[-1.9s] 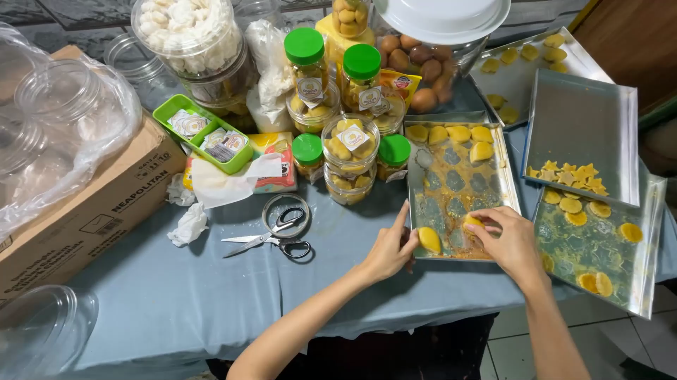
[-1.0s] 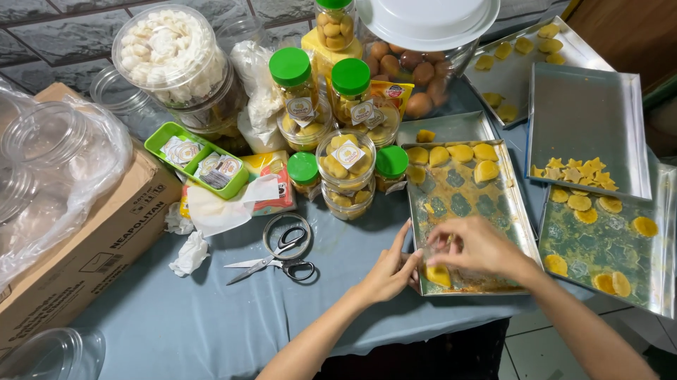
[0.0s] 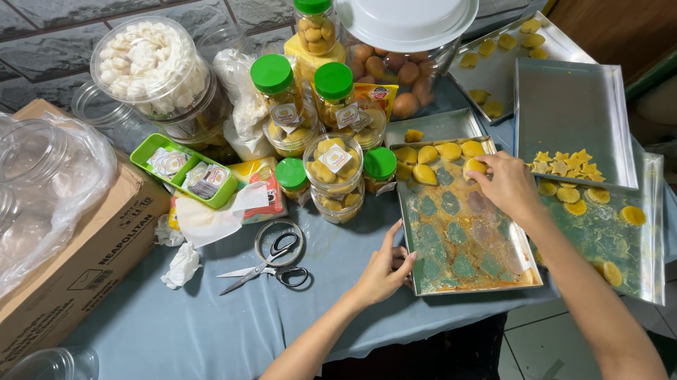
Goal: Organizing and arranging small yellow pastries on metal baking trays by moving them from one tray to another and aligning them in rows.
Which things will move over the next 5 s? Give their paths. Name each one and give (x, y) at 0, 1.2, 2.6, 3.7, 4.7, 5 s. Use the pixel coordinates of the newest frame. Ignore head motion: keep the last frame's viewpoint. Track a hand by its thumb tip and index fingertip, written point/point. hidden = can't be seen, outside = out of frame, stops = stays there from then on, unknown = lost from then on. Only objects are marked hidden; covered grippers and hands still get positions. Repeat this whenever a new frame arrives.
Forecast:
shiny metal baking tray: (510, 59) (510, 59) (510, 59) (559, 58) (390, 355) (321, 361)
metal tray of star cookies: (573, 123) (575, 122) (608, 180) (579, 191) stops
oval yellow pastry: (474, 167) (442, 170) stops
left hand: (413, 256)/(404, 223) (420, 259)/(403, 217) (418, 257)/(401, 215) (414, 259)/(400, 220) (306, 336)/(320, 307) (262, 360)/(266, 329)
right hand: (474, 174)/(478, 162) (512, 140)/(518, 146) (525, 150)/(538, 160) (572, 92)/(565, 99) (474, 350)/(489, 364) (409, 316)/(419, 324)

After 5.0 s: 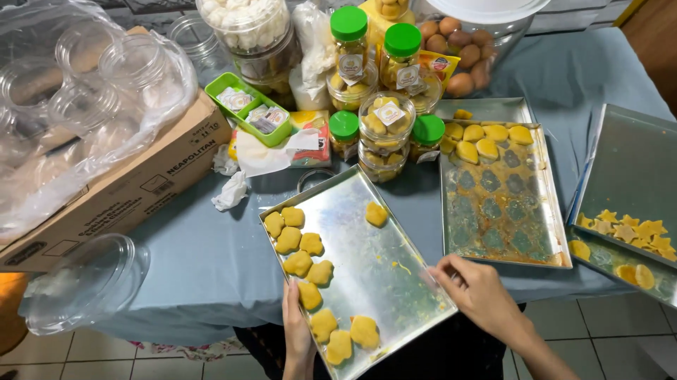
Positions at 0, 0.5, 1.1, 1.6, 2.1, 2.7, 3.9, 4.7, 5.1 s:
shiny metal baking tray: (358, 272) (360, 266) (359, 258) (360, 238) stops
flower-shaped yellow pastry: (377, 214) (375, 214) (510, 155) stops
flower-shaped yellow pastry: (365, 331) (365, 331) (365, 331) (389, 294) (437, 239) (533, 157) stops
flower-shaped yellow pastry: (338, 347) (338, 347) (338, 347) (338, 347) (338, 347) (338, 347) (468, 170) (455, 169) (455, 169)
flower-shaped yellow pastry: (320, 273) (320, 273) (320, 273) (320, 273) (320, 273) (320, 273) (320, 273) (337, 255) (363, 258)
left hand: (294, 281)/(298, 261) (301, 276)/(304, 257) (304, 278)/(304, 260) (314, 276)/(307, 257) (318, 277)/(310, 263) (319, 279)/(309, 269) (321, 277)/(310, 263) stops
right hand: (433, 274)/(440, 284) (376, 225)/(368, 204) (508, 166)/(515, 135) (381, 300)/(375, 272) (435, 256)/(431, 230) (525, 157)/(540, 146) (476, 182)/(464, 137) (355, 264)/(337, 256) (371, 268)/(366, 261)

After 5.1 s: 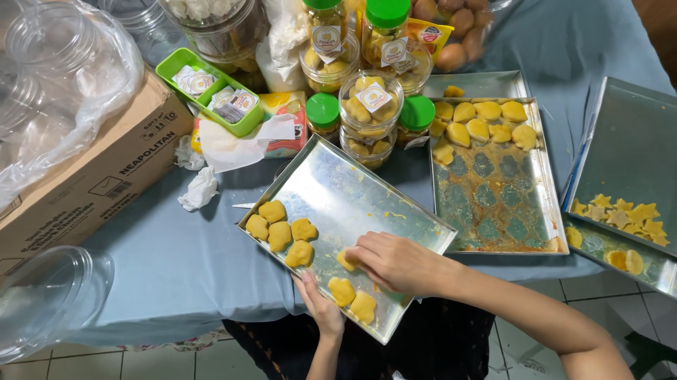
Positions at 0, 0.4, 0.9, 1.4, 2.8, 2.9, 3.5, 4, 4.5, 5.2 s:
flower-shaped yellow pastry: (347, 259) (340, 245) (470, 160) (464, 159) stops
oval yellow pastry: (342, 290) (342, 290) (342, 290) (342, 290) (489, 152) (482, 151) stops
flower-shaped yellow pastry: (363, 307) (363, 307) (363, 307) (363, 307) (363, 307) (363, 307) (371, 315) (509, 157) stops
flower-shaped yellow pastry: (304, 230) (304, 230) (304, 230) (304, 230) (304, 230) (304, 230) (304, 230) (304, 230) (304, 230) (446, 157)
left hand: (302, 275)/(291, 253) (303, 275)/(292, 253) (304, 276)/(289, 262) (305, 277)/(289, 264) (305, 276)/(289, 263) (304, 277)/(289, 262) (304, 276)/(290, 260) (303, 277)/(288, 262) (307, 275)/(291, 260) (309, 279)/(294, 269)
right hand: (356, 266)/(350, 258) (362, 256)/(326, 257) (450, 167)/(464, 152) (464, 163)/(474, 146) (494, 152)/(495, 143) (489, 157)/(497, 145) (377, 320)/(358, 305) (511, 166)/(511, 145) (393, 241)/(379, 229) (442, 174)/(441, 141)

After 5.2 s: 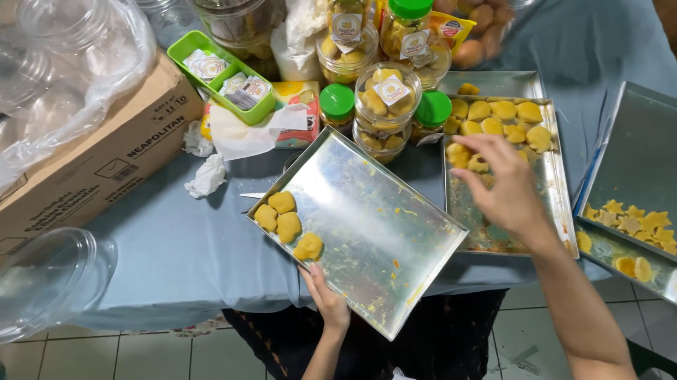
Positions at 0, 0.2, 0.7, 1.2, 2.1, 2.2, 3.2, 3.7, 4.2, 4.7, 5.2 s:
flower-shaped yellow pastry: (458, 154) (461, 181) (456, 179) stops
flower-shaped yellow pastry: (309, 247) (309, 247) (309, 247) (335, 240) (479, 179) stops
rounded yellow pastry: (281, 202) (281, 202) (281, 202) (281, 202) (281, 202) (281, 202) (483, 173) (500, 177) stops
rounded yellow pastry: (288, 227) (288, 227) (288, 227) (288, 227) (288, 227) (288, 227) (288, 227) (288, 227) (288, 227) (391, 198) (537, 166)
left hand: (312, 272)/(296, 261) (312, 270)/(295, 260) (315, 269)/(299, 255) (315, 270)/(303, 252) (310, 272)/(294, 259) (312, 271)/(295, 257) (313, 271)/(298, 256) (312, 272)/(296, 260) (316, 270)/(305, 249) (313, 272)/(297, 259) (313, 272)/(297, 263)
right hand: (454, 171)/(455, 138) (462, 193)/(458, 172) (416, 214)/(409, 201) (331, 257)/(334, 239) (477, 183)/(489, 163) (444, 169)/(444, 158) (480, 186)/(478, 174) (504, 175)/(508, 154) (347, 248)/(334, 232) (392, 215)/(385, 188) (534, 177)/(547, 163)

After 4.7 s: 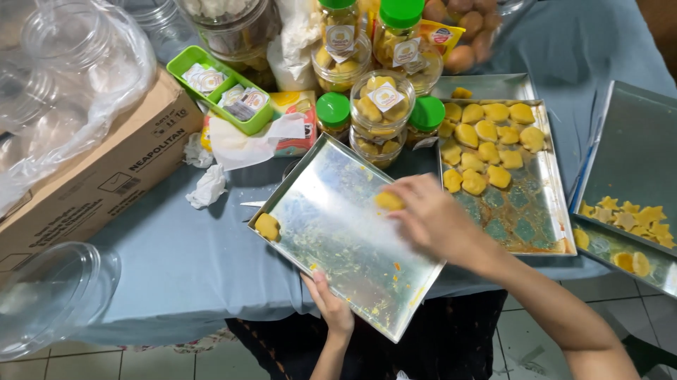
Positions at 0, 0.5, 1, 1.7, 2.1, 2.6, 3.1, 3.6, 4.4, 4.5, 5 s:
shiny metal baking tray: (355, 235) (356, 235) (360, 234) (355, 237) (354, 236) (369, 231) (494, 176) (589, 101) (628, 240) (635, 243) (597, 238)
rounded yellow pastry: (389, 201) (532, 165) (534, 157) stops
rounded yellow pastry: (267, 226) (267, 226) (267, 226) (353, 228) (529, 181) stops
left hand: (315, 277)/(299, 265) (315, 278)/(299, 269) (320, 277)/(305, 267) (314, 278)/(298, 259) (314, 280)/(294, 264) (317, 293)/(296, 268) (437, 201)/(437, 171) (507, 156)/(509, 121) (516, 252)/(532, 168) (520, 250)/(539, 184) (505, 236)/(534, 174)
right hand: (391, 218)/(383, 191) (529, 176)/(541, 162) (404, 227)/(385, 212) (353, 240)/(350, 226) (515, 193)/(532, 169) (498, 205)/(473, 200) (573, 158)/(546, 159) (608, 127)/(581, 143) (641, 217)/(643, 205) (649, 213)/(647, 203) (629, 208)/(630, 200)

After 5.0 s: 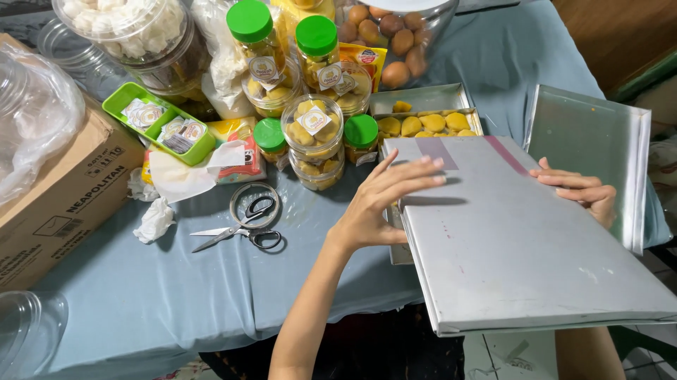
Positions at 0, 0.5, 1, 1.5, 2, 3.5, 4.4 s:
grease-stained metal baking tray: (432, 129) (432, 129) (446, 187) (447, 185) (450, 194) (340, 279) (340, 257)
shiny metal baking tray: (524, 234) (535, 234) (590, 36) (506, 33) (496, 38) stops
metal tray with orange cookie pieces: (421, 99) (421, 99) (421, 99) (421, 99) (421, 99) (421, 99) (450, 177)
left hand: (411, 245)/(440, 182) (427, 256)/(439, 172) (406, 229)/(405, 188) (400, 187)/(390, 194) (394, 193)/(388, 211) (332, 335)/(342, 345) (353, 312)/(363, 327)
right hand: (554, 203)/(554, 195) (560, 213)/(559, 189) (583, 73)/(606, 74) (506, 56)/(532, 71) (498, 179)/(500, 175) (382, 198)/(398, 182) (406, 214)/(408, 212)

